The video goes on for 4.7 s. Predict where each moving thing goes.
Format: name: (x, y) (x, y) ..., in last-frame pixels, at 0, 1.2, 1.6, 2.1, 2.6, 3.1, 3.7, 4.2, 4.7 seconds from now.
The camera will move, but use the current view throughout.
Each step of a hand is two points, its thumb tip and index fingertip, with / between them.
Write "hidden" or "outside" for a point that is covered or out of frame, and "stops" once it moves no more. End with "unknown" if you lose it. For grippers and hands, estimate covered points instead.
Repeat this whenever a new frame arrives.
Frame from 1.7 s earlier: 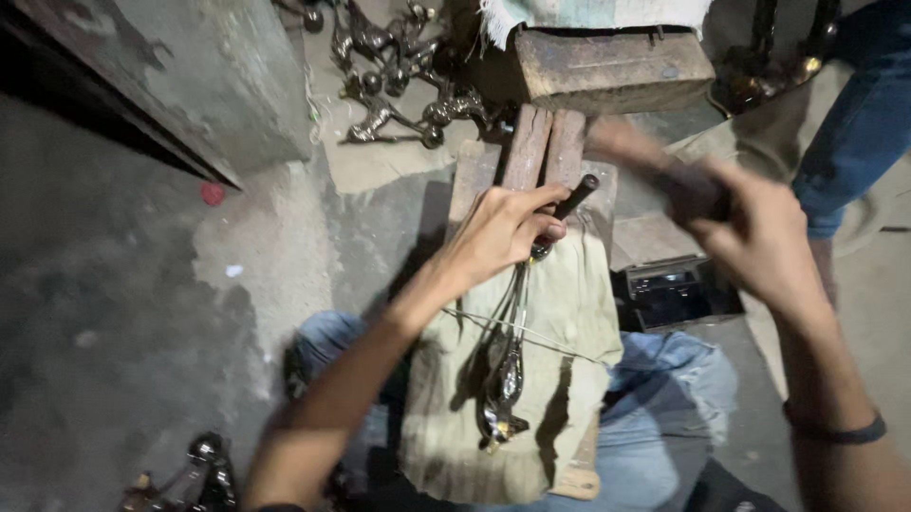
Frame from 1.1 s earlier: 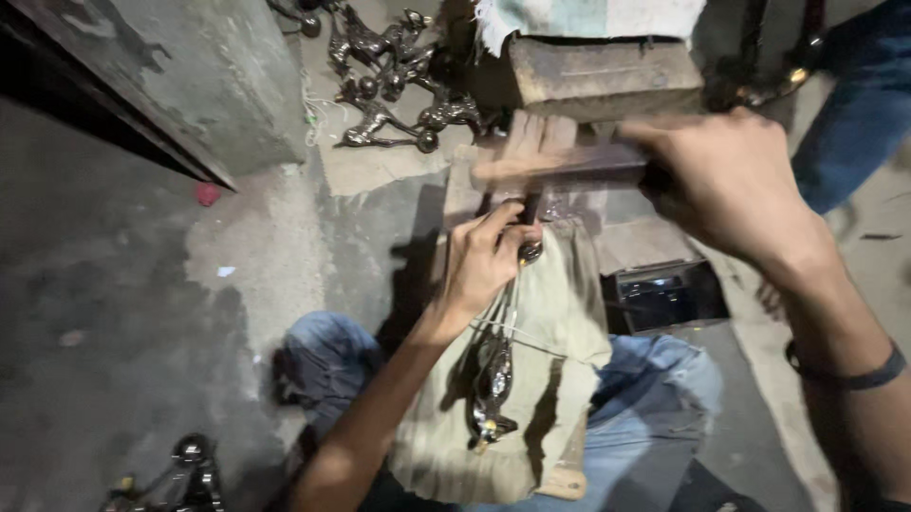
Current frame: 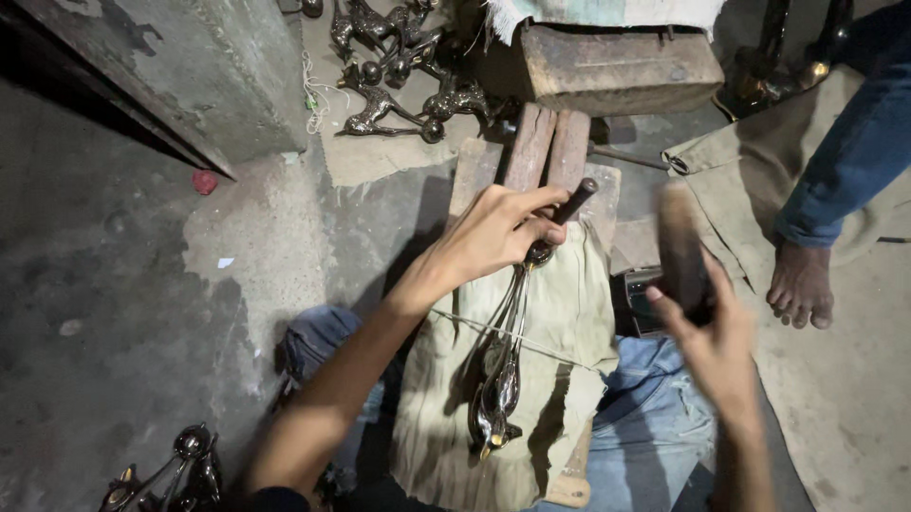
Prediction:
wooden striking stick: (683, 259) (705, 280) (726, 253) (773, 170) (641, 164) (576, 122) (623, 168) (660, 185) (676, 184)
metal chisel: (569, 209) (587, 242) (585, 215) (582, 219) (546, 202) (514, 209) (540, 212) (555, 219) (546, 197)
left hand: (549, 226)/(567, 199) (557, 247)/(591, 236) (562, 228)/(586, 206) (562, 223)/(590, 206) (531, 213)/(542, 197) (518, 220)/(523, 214) (527, 220)/(539, 214) (536, 223)/(556, 201) (533, 212)/(546, 199)
right hand: (659, 294)/(686, 255) (687, 305)/(723, 241) (698, 294)/(748, 228) (696, 243)/(728, 189) (673, 193)/(662, 110) (645, 135)/(593, 84) (662, 182)/(634, 108) (691, 221)/(673, 151) (679, 224)/(688, 151)

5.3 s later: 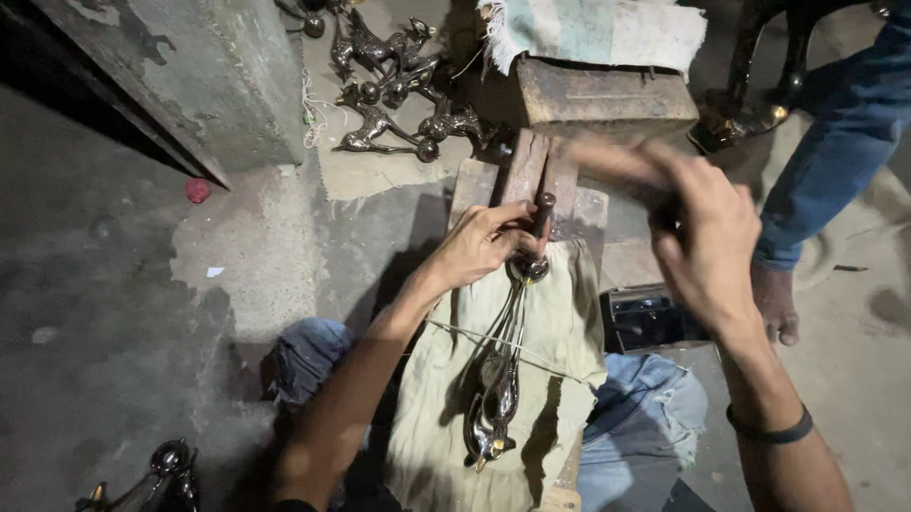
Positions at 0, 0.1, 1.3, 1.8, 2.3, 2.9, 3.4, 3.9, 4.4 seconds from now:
wooden striking stick: (633, 171) (620, 172) (544, 160) (630, 214) (675, 182) (686, 204) (636, 251) (635, 258) (679, 263)
metal chisel: (542, 223) (539, 219) (480, 232) (544, 224) (554, 216) (567, 227) (572, 228) (573, 227) (566, 231)
left hand: (524, 230)/(543, 212) (522, 230)/(538, 221) (492, 241)/(489, 237) (541, 246)/(540, 213) (544, 239)/(553, 208) (543, 245)/(572, 213) (548, 250)/(569, 223) (559, 252)/(571, 225) (554, 250)/(567, 218)
right hand: (654, 222)/(650, 150) (651, 221)/(634, 153) (568, 163)/(520, 118) (612, 256)/(650, 199) (639, 216)/(676, 165) (633, 255)/(662, 194) (634, 284)/(655, 217) (626, 290)/(648, 237) (642, 273)/(671, 247)

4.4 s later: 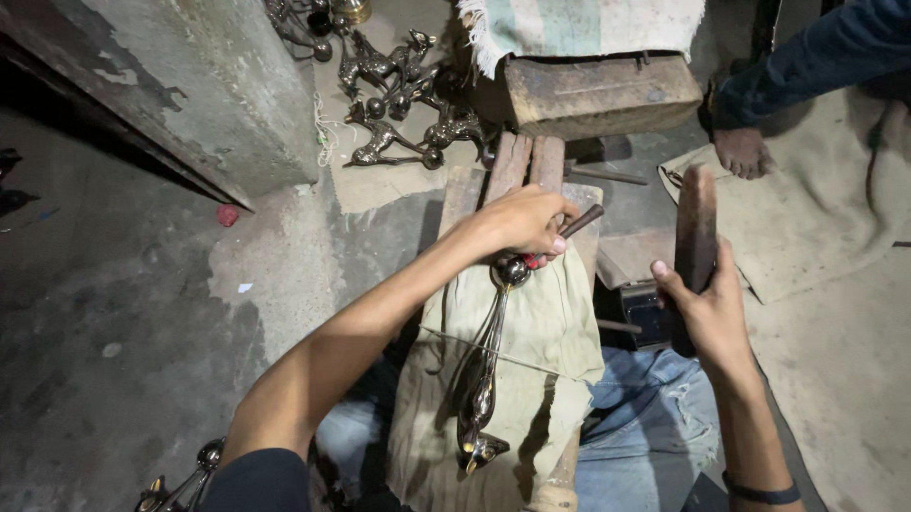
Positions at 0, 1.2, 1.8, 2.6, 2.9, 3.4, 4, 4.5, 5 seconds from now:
wooden striking stick: (695, 253) (701, 178) (667, 185) (621, 167) (635, 175) (693, 177) (681, 145) (619, 176) (625, 143)
metal chisel: (574, 228) (554, 219) (533, 210) (545, 213) (558, 217) (569, 220) (555, 212) (555, 210) (542, 211)
left hand: (561, 247)/(575, 214) (542, 241)/(548, 213) (535, 231)/(530, 203) (541, 237)/(544, 205) (547, 238)/(558, 207) (554, 243)/(570, 211) (549, 234)/(558, 204) (547, 231)/(551, 208) (536, 231)/(538, 204)
right hand: (654, 266)/(687, 237) (659, 243)/(686, 167) (638, 227)/(662, 185) (629, 197)/(635, 130) (633, 222)/(628, 153) (644, 222)/(689, 157) (636, 188)/(684, 123) (623, 201)/(624, 135) (638, 200)/(609, 123)

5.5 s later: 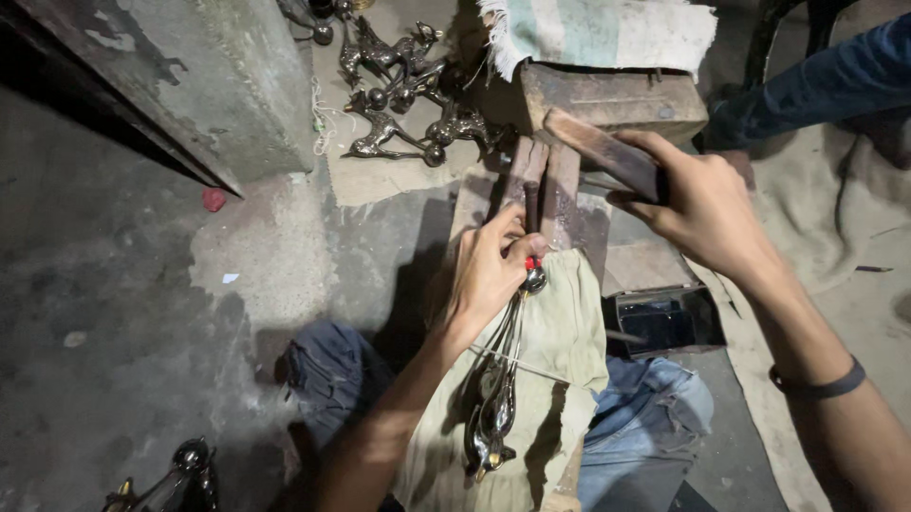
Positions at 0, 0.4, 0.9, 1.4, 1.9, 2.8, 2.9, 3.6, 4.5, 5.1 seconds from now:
wooden striking stick: (626, 164) (608, 158) (593, 174) (656, 144) (632, 148) (585, 130) (581, 92) (626, 163) (584, 118) (540, 164)
metal chisel: (532, 216) (523, 212) (542, 223) (562, 222) (553, 221) (519, 221) (518, 222) (556, 223) (540, 224) (512, 230)
left hand: (538, 238)/(534, 225) (533, 234)/(529, 220) (540, 235)/(542, 219) (553, 240)/(564, 223) (534, 242)/(551, 221) (529, 238)/(523, 232) (530, 237)/(524, 234) (551, 243)/(557, 221) (527, 239)/(532, 214) (522, 241)/(515, 242)
right hand: (613, 201)/(622, 135) (618, 183)/(609, 129) (594, 193)/(579, 125) (638, 193)/(655, 112) (618, 206)/(612, 138) (606, 158)/(577, 85) (585, 153)/(569, 83) (620, 214)/(623, 157) (597, 183)/(574, 118) (569, 181)/(522, 140)

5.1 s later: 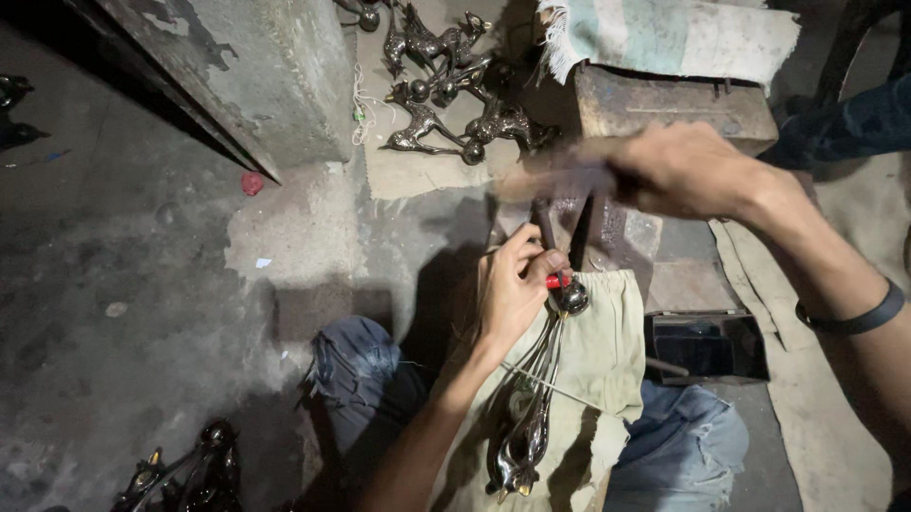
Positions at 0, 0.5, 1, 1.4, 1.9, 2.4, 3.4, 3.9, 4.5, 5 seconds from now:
wooden striking stick: (584, 171) (595, 126) (594, 147) (634, 130) (608, 154) (610, 111) (572, 175) (708, 255) (840, 251) (736, 285)
metal chisel: (548, 238) (547, 232) (562, 226) (570, 225) (561, 224) (551, 224) (533, 232) (552, 254) (589, 273) (589, 283)
left hand: (557, 250)/(550, 250) (555, 242)/(550, 237) (572, 246)/(569, 241) (573, 245)/(569, 242) (566, 243)/(566, 237) (558, 243)/(556, 243) (547, 244)/(539, 241) (559, 277)/(567, 258) (561, 275)/(590, 260) (562, 282)/(598, 267)
right hand: (613, 191)/(566, 145) (612, 173)/(579, 106) (612, 185)/(582, 118) (628, 192)/(622, 113) (636, 196)/(610, 151) (611, 174)/(600, 97) (588, 185)/(555, 140) (622, 267)/(657, 229) (721, 289)/(728, 257) (728, 306)/(734, 270)

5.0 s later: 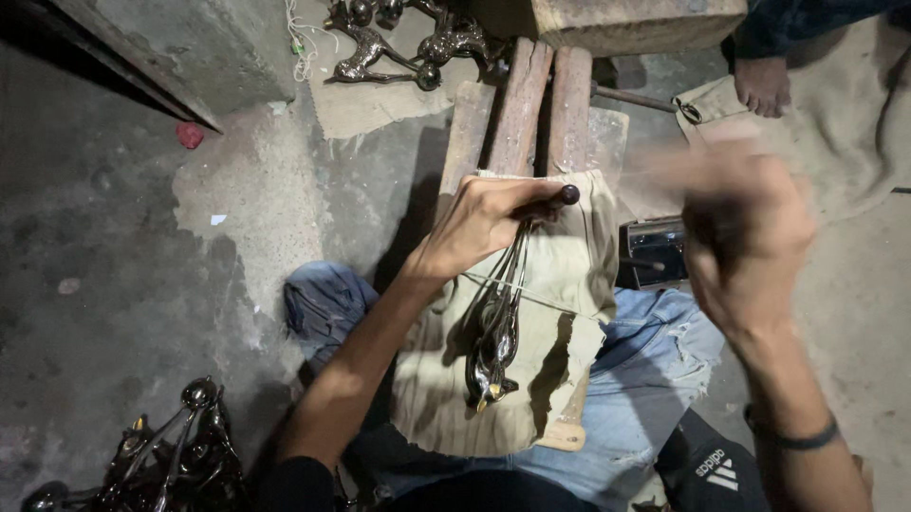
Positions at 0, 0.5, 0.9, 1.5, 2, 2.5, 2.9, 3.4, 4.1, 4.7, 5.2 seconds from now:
wooden striking stick: (705, 178) (716, 153) (631, 165) (681, 107) (624, 93) (674, 244) (677, 263) (639, 259) (641, 248) (642, 272) (740, 260)
metal chisel: (558, 199) (553, 185) (536, 189) (539, 179) (539, 160) (576, 189) (588, 217) (579, 225) (572, 220) (549, 204) (502, 168)
left hand: (531, 202)/(565, 181) (532, 191)/(552, 172) (521, 193)/(527, 181) (525, 187)/(537, 171) (526, 181)/(535, 150) (553, 206)/(583, 181) (535, 204)/(604, 203) (540, 210)/(596, 218) (522, 218)/(564, 210) (524, 204)/(558, 195) (509, 178)/(517, 171)
right hand: (698, 202)/(701, 161) (716, 192)/(741, 121) (660, 179)/(626, 104) (676, 168)/(639, 77) (654, 160)/(630, 86) (630, 278)/(665, 250) (641, 281)/(689, 246) (644, 287)/(695, 242) (670, 280)/(686, 221) (648, 314)/(678, 261) (682, 274)/(692, 273)

